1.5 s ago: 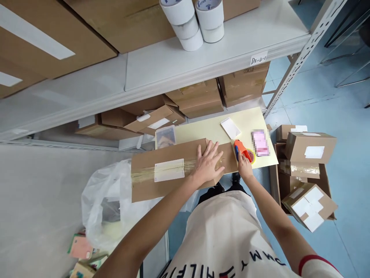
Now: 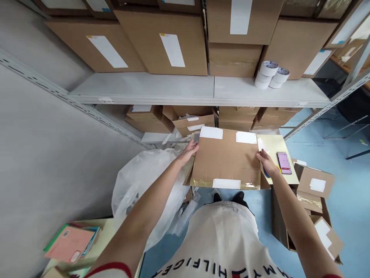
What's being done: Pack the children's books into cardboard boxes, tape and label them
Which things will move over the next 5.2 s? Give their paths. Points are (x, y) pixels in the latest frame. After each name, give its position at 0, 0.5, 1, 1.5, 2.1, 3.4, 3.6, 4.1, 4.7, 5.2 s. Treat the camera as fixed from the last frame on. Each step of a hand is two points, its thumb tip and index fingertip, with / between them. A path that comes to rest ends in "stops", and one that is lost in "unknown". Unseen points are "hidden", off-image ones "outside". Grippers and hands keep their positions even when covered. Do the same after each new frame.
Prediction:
cardboard box with white labels: (227, 158) (231, 161) (233, 164) (227, 177) (233, 170) (247, 158) stops
left hand: (199, 155)/(194, 143) (182, 161)/(182, 159) (192, 145)/(190, 135) (199, 198)/(196, 157) (206, 193)/(196, 156) (198, 168)/(201, 162) (194, 164)/(196, 162) (203, 151)/(192, 148) (207, 150)/(195, 149) (203, 149)/(197, 146)
right hand: (257, 160)/(260, 152) (276, 168)/(278, 162) (277, 155)/(280, 151) (256, 192)/(264, 165) (234, 151)/(239, 135) (201, 177)/(197, 165) (202, 170)/(204, 167) stops

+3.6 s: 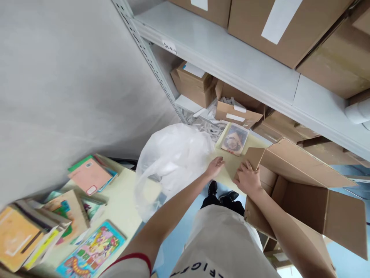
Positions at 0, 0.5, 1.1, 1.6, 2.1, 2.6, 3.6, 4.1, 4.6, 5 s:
cardboard box with white labels: (298, 199) (294, 193) (295, 193) (295, 196) (296, 200) (289, 203) (305, 200) (289, 189) (283, 180) (283, 171)
plastic-wrapped grey-blue book: (235, 139) (235, 138) (236, 138) (237, 138) (232, 123) (297, 176) (259, 177) (259, 177) hidden hidden
left hand: (224, 162)/(225, 158) (233, 149)/(223, 139) (237, 150)/(226, 141) (235, 148)/(230, 141) (228, 142)/(218, 132) (296, 186)/(301, 174) (252, 174)/(238, 161) (246, 202)/(248, 175) (242, 168)/(241, 159) (239, 158)/(244, 149)
right hand: (235, 178)/(236, 173) (237, 175)/(236, 173) (237, 176)/(236, 173) (235, 177)/(234, 171) (273, 212)/(274, 189) (323, 227)/(341, 221) (341, 225)/(334, 215) (308, 217)/(301, 201) (307, 206)/(301, 197) (328, 176)/(330, 165)

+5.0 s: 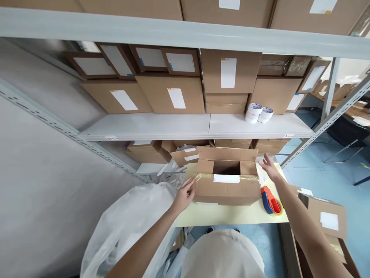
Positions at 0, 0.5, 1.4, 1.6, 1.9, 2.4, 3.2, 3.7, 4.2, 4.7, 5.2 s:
cardboard box with white labels: (225, 178) (228, 181) (227, 178) (225, 178) (224, 179) (224, 179) (225, 181) (227, 179) (229, 177) (235, 172) (232, 173)
blue and orange tape dispenser: (271, 202) (271, 202) (277, 176) (240, 162) (229, 164) (230, 167) (236, 171) (240, 167) (269, 171) (279, 175) (275, 168)
left hand: (192, 189)/(196, 179) (205, 183)/(204, 170) (220, 182)/(221, 173) (220, 183)/(223, 173) (220, 173)/(223, 169) (218, 164)/(218, 169) (194, 173)/(198, 170) (218, 193)/(210, 167) (230, 189)/(219, 167) (262, 199)/(254, 172) (261, 192)/(255, 179)
right hand: (258, 161)/(262, 152) (252, 173)/(249, 170) (281, 183)/(281, 188) (251, 159)/(259, 169) (237, 158)/(246, 167) (240, 161)/(248, 169) (242, 165)/(253, 173) (242, 164)/(253, 171) (269, 169)/(277, 178) (274, 175)/(284, 181) (270, 170)/(276, 174)

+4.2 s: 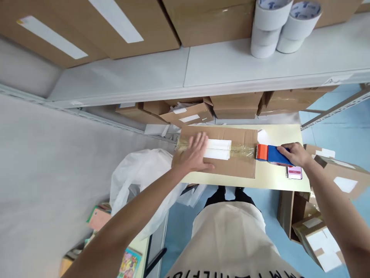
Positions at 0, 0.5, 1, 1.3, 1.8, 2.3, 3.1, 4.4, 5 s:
cardboard box with white labels: (216, 152) (217, 149) (213, 148) (211, 142) (209, 141) (208, 145) (209, 153) (202, 153) (202, 153)
blue and orange tape dispenser: (273, 154) (287, 157) (284, 148) (284, 159) (269, 168) (261, 180) (261, 180) (271, 176) (256, 197)
left hand: (218, 165)/(209, 136) (256, 179)/(255, 145) (258, 170)/(255, 153) (251, 146)/(252, 127) (216, 157)/(211, 139) (153, 151)/(176, 140) (180, 142)/(175, 133) (272, 163)/(268, 162) (248, 158)/(246, 157)
right hand: (276, 146)/(286, 157) (283, 153)/(294, 160) (277, 145)/(287, 151) (284, 168)/(285, 165) (264, 174)/(267, 162) (235, 162)/(242, 134) (235, 171)/(241, 160) (273, 185)/(267, 184) (263, 193)/(253, 203)

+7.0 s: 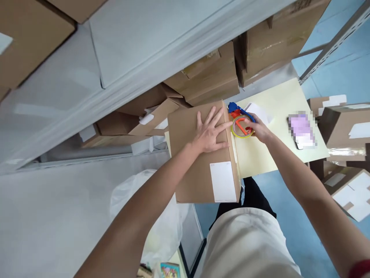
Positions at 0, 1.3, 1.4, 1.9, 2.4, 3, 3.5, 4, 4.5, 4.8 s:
cardboard box with white labels: (203, 153) (196, 138) (195, 138) (194, 140) (192, 154) (191, 154) (198, 144) (197, 147) (196, 144) (186, 142)
blue and orange tape dispenser: (241, 120) (244, 131) (251, 139) (249, 168) (238, 128) (247, 183) (239, 121) (244, 145) (241, 193) (243, 141)
left hand: (232, 148)/(232, 125) (232, 164)/(231, 136) (232, 162)/(230, 136) (233, 155)/(227, 130) (227, 169)/(230, 136) (230, 164)/(226, 129) (217, 154)/(205, 119) (228, 163)/(224, 134) (228, 157)/(219, 130) (206, 147)/(189, 121)
right hand: (241, 119)/(243, 115) (254, 137)/(243, 125) (262, 146)/(251, 133) (250, 180)/(253, 160) (244, 134)/(236, 122) (249, 195)/(254, 174) (240, 125)/(238, 113) (250, 158)/(244, 139) (242, 204)/(249, 186) (243, 155)/(246, 138)

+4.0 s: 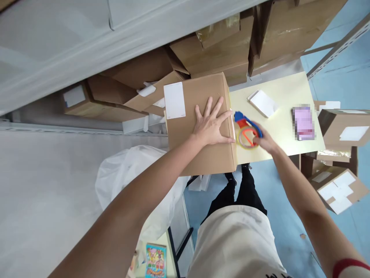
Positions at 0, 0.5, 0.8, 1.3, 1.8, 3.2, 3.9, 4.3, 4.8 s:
cardboard box with white labels: (201, 125) (200, 122) (189, 120) (183, 123) (183, 123) (180, 130) (180, 130) (180, 130) (190, 130)
blue and orange tape dispenser: (247, 130) (238, 178) (246, 128) (239, 106) (244, 167) (183, 147) outside outside outside
left hand: (233, 142)/(232, 113) (234, 136)/(227, 108) (213, 123)/(198, 94) (225, 152)/(224, 116) (227, 152)/(225, 115) (144, 201)/(145, 152) outside (110, 139)/(108, 134) unknown
right hand: (253, 141)/(249, 123) (238, 187)/(247, 171) (246, 139)/(250, 124) (242, 111)/(240, 100) (251, 174)/(245, 154) (213, 186)/(205, 167) outside (244, 131)/(242, 114) (227, 153)/(229, 130)

